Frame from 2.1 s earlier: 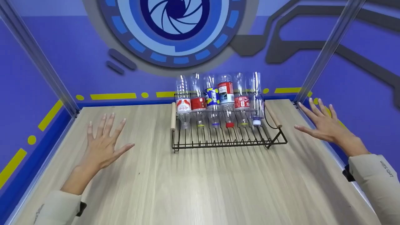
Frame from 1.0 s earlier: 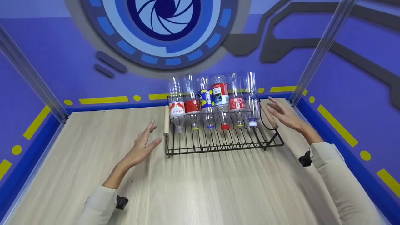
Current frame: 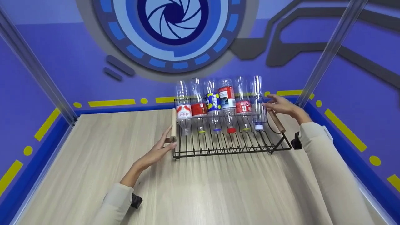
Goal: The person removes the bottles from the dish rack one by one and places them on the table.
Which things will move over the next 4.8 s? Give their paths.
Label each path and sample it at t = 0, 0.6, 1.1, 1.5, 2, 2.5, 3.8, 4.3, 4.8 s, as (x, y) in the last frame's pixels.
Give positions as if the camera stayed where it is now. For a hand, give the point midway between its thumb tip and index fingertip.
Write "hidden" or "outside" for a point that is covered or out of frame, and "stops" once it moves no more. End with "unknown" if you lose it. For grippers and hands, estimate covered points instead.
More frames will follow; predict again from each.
clear bottle with white cap: (258, 102) (258, 102) (257, 102) (258, 101) (258, 99) (262, 96) (240, 112) (233, 127) (222, 138)
right hand: (266, 102) (262, 106) (260, 107) (261, 106) (262, 105) (266, 100) (246, 117) (241, 129) (234, 138)

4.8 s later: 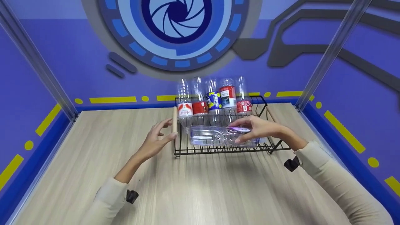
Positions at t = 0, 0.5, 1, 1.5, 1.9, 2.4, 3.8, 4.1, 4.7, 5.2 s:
clear bottle with white cap: (223, 136) (218, 143) (217, 149) (218, 150) (216, 149) (215, 147) (184, 124) (170, 111) (153, 97) (155, 103)
left hand: (177, 129) (200, 139) (206, 153) (207, 154) (205, 152) (204, 151) (175, 133) (164, 124) (154, 114) (158, 114)
right hand: (235, 137) (228, 143) (226, 150) (226, 150) (228, 148) (234, 146) (272, 121) (277, 119) (278, 122) (278, 123)

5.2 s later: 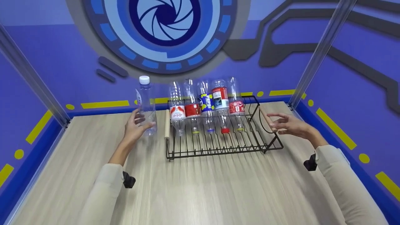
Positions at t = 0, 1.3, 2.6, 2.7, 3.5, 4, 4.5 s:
clear bottle with white cap: (147, 107) (155, 118) stops
left hand: (150, 118) (159, 127) (163, 133) (167, 135) (172, 139) stops
right hand: (270, 122) (271, 123) (270, 122) (270, 123) (267, 110) (249, 100) (242, 105)

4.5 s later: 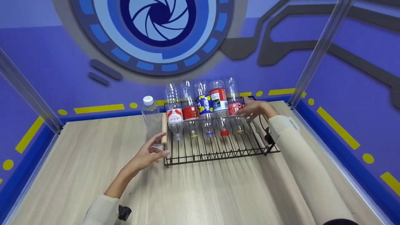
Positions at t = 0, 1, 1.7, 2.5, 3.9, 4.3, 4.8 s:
red-label cola bottle with yellow cap: (236, 105) (242, 102) (243, 104) (224, 127) (215, 152) (212, 156) (213, 157)
left hand: (169, 144) (170, 144) (170, 145) (170, 144) (194, 155) (196, 162) (195, 162)
right hand: (242, 106) (245, 105) (247, 106) (237, 128) (230, 148) (227, 153) (228, 156)

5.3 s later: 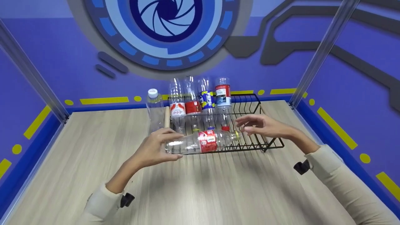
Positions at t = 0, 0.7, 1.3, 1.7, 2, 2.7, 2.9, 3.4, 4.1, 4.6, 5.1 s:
red-label cola bottle with yellow cap: (202, 142) (168, 117) (133, 100) (130, 104) (134, 110) (137, 116) stops
left hand: (185, 149) (156, 132) (135, 121) (137, 120) (140, 124) (143, 128) (143, 128) (141, 130) (165, 139) (169, 136) (170, 136)
right hand: (242, 128) (265, 116) (269, 121) (270, 121) (270, 120) (270, 120) (269, 120) (269, 120) (269, 121) (264, 113) (237, 107)

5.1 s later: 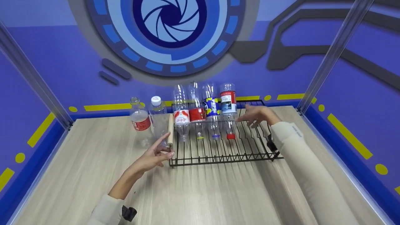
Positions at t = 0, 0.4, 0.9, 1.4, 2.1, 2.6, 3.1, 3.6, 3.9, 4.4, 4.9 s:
red-capped bottle with red and white label: (229, 111) (229, 111) (229, 111) (239, 106) (241, 108) (241, 114) (241, 117) (238, 117) (235, 124) (225, 141) (217, 149)
left hand: (173, 145) (174, 146) (174, 144) (174, 147) (174, 146) (174, 146) (174, 146) (174, 146) (174, 147) (175, 143) (188, 153)
right hand: (243, 114) (238, 115) (236, 112) (242, 114) (245, 113) (248, 120) (248, 122) (247, 123) (244, 128) (238, 143) (228, 151)

